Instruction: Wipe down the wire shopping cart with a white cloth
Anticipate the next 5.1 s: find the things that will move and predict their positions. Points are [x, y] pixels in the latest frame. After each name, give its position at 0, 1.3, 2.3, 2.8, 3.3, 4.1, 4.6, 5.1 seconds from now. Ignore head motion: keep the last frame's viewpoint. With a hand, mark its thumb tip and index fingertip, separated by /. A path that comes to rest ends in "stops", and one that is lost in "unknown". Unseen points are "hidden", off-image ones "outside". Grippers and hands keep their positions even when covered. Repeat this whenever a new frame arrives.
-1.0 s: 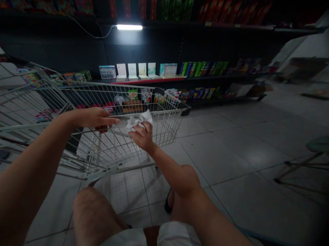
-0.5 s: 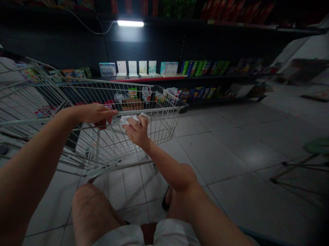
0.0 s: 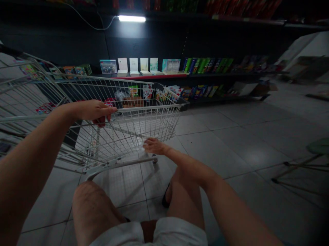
wire shopping cart: [103, 124] [107, 120] [107, 120] [106, 121] [99, 124] [94, 129] [87, 128] [82, 130]
white cloth: [146, 144] [157, 143] [178, 112] [153, 141] [140, 113] [161, 118] [155, 128] [148, 139]
left hand: [117, 110]/[109, 122] [115, 110]/[106, 121] [114, 109]/[105, 121] [118, 111]/[106, 120] [115, 111]/[104, 122] [76, 114]/[70, 113] [155, 161]/[148, 126] [142, 159]/[132, 128]
right hand: [146, 146]/[142, 146] [157, 144]/[153, 143] [181, 117]/[182, 111] [150, 141]/[149, 133] [137, 121]/[135, 111] [164, 111]/[162, 116] unknown

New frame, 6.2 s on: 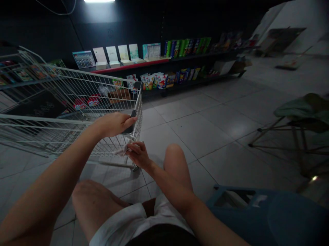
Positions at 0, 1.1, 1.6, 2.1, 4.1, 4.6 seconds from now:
wire shopping cart: [80, 120] [87, 113] [86, 114] [85, 114] [84, 116] [91, 109]
white cloth: [125, 150] [142, 106] [140, 103] [131, 102] [140, 109] [136, 113]
left hand: [137, 119]/[127, 128] [136, 120]/[126, 129] [135, 123]/[124, 131] [137, 137]/[122, 136] [100, 135]/[99, 136] [133, 108]/[129, 114]
right hand: [128, 155]/[125, 156] [140, 113]/[137, 109] [141, 101]/[139, 101] [131, 96]/[130, 99] [136, 117]/[137, 114] [136, 118]/[137, 113]

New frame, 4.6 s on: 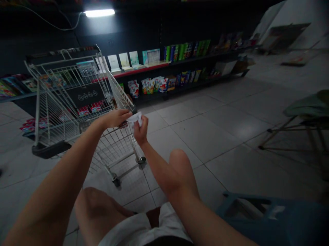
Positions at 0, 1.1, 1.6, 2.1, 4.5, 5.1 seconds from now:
wire shopping cart: [90, 118] [94, 113] [90, 115] [90, 117] [75, 128] [80, 131]
white cloth: [136, 119] [146, 137] [142, 150] hidden [126, 125] [71, 120]
left hand: [132, 115]/[129, 121] [132, 118]/[127, 123] [134, 117]/[126, 122] [132, 121]/[125, 127] [108, 156]/[99, 157] [66, 156]/[73, 160]
right hand: [137, 124]/[137, 119] [145, 142]/[145, 138] [143, 140]/[143, 140] unknown

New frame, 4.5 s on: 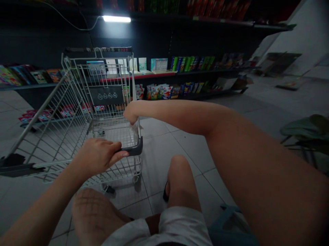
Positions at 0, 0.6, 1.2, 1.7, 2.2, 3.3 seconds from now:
wire shopping cart: [98, 123] [100, 127] [113, 117] [120, 115] stops
white cloth: [135, 126] [93, 115] [107, 172] [87, 162] [140, 113] hidden
left hand: [128, 154]/[114, 154] [88, 149]/[88, 155] [100, 136]/[101, 141] [98, 129]/[101, 140] [103, 132]/[104, 141] [110, 146]/[100, 150]
right hand: [124, 107]/[128, 116] [96, 113]/[98, 109] [110, 179]/[108, 174] [92, 167]/[91, 161] [141, 117]/[142, 112] [98, 128]/[106, 126]

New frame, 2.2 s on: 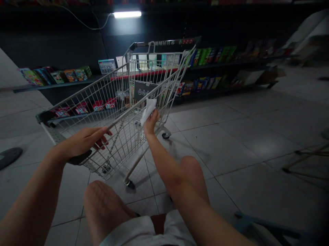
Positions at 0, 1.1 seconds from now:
left hand: [109, 129]/[111, 138] [116, 142]/[107, 146]
right hand: [149, 114]/[150, 109] [106, 125]/[113, 123]

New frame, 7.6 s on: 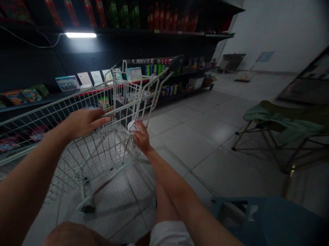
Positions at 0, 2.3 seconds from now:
white cloth: [133, 126] [131, 149]
right hand: [137, 130]/[131, 129] [131, 150]/[130, 142]

